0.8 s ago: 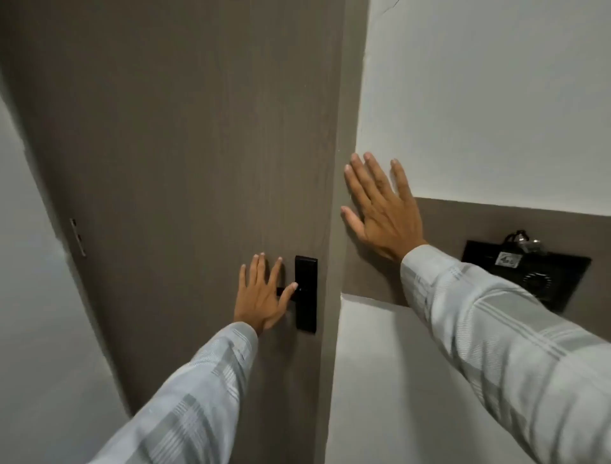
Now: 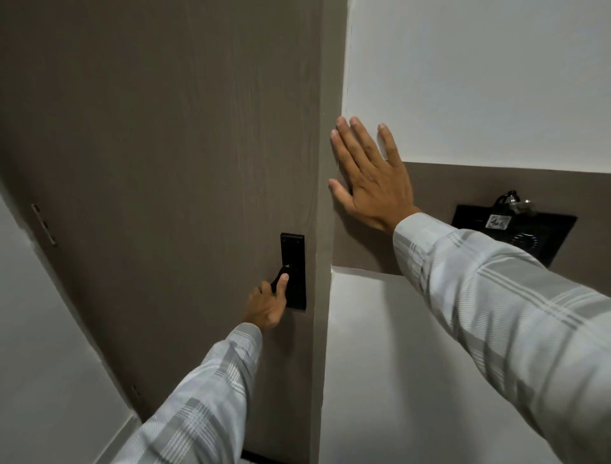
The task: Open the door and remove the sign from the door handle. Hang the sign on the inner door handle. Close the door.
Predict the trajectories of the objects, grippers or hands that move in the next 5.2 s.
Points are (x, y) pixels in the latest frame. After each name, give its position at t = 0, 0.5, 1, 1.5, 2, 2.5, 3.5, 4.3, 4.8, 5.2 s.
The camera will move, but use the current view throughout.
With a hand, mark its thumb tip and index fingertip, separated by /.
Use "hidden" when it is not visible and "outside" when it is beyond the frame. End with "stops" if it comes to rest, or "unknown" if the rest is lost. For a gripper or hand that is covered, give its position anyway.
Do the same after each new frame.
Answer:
brown wooden door with black lever handle: (186, 201) (171, 207) (180, 207) (162, 241) (139, 263) (129, 284) (129, 284) (129, 284) (129, 284) (63, 206)
white do-not-disturb door hanger sign: hidden hidden (348, 347) (348, 347) (266, 361) (346, 396) outside outside hidden hidden
left hand: (284, 276)/(270, 290) (268, 287)/(245, 284) (238, 312)/(221, 313) (215, 337)/(176, 291) (220, 372)/(188, 315) (320, 444)/(310, 430) outside outside (295, 447)/(276, 390) (145, 461)/(92, 401)
right hand: (334, 176)/(340, 127) (336, 181)/(341, 131) (321, 235)/(316, 201) (268, 336)/(268, 302) (230, 360)/(225, 359) (336, 421)/(341, 416) outside outside (351, 354)/(343, 322) (114, 245)/(162, 152)

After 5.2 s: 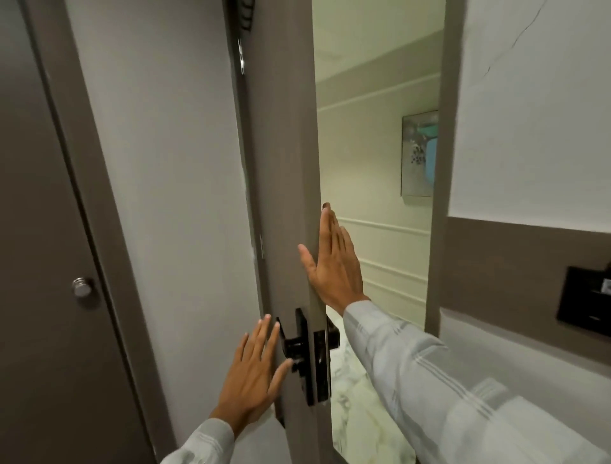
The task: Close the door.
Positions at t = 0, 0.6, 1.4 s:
brown wooden door with black lever handle: (286, 230) (323, 217) (338, 232)
left hand: (290, 360)/(275, 322) (359, 345)/(348, 309) (386, 317)/(375, 293)
right hand: (302, 246)/(327, 209) (368, 233)/(377, 202) (419, 219)/(419, 192)

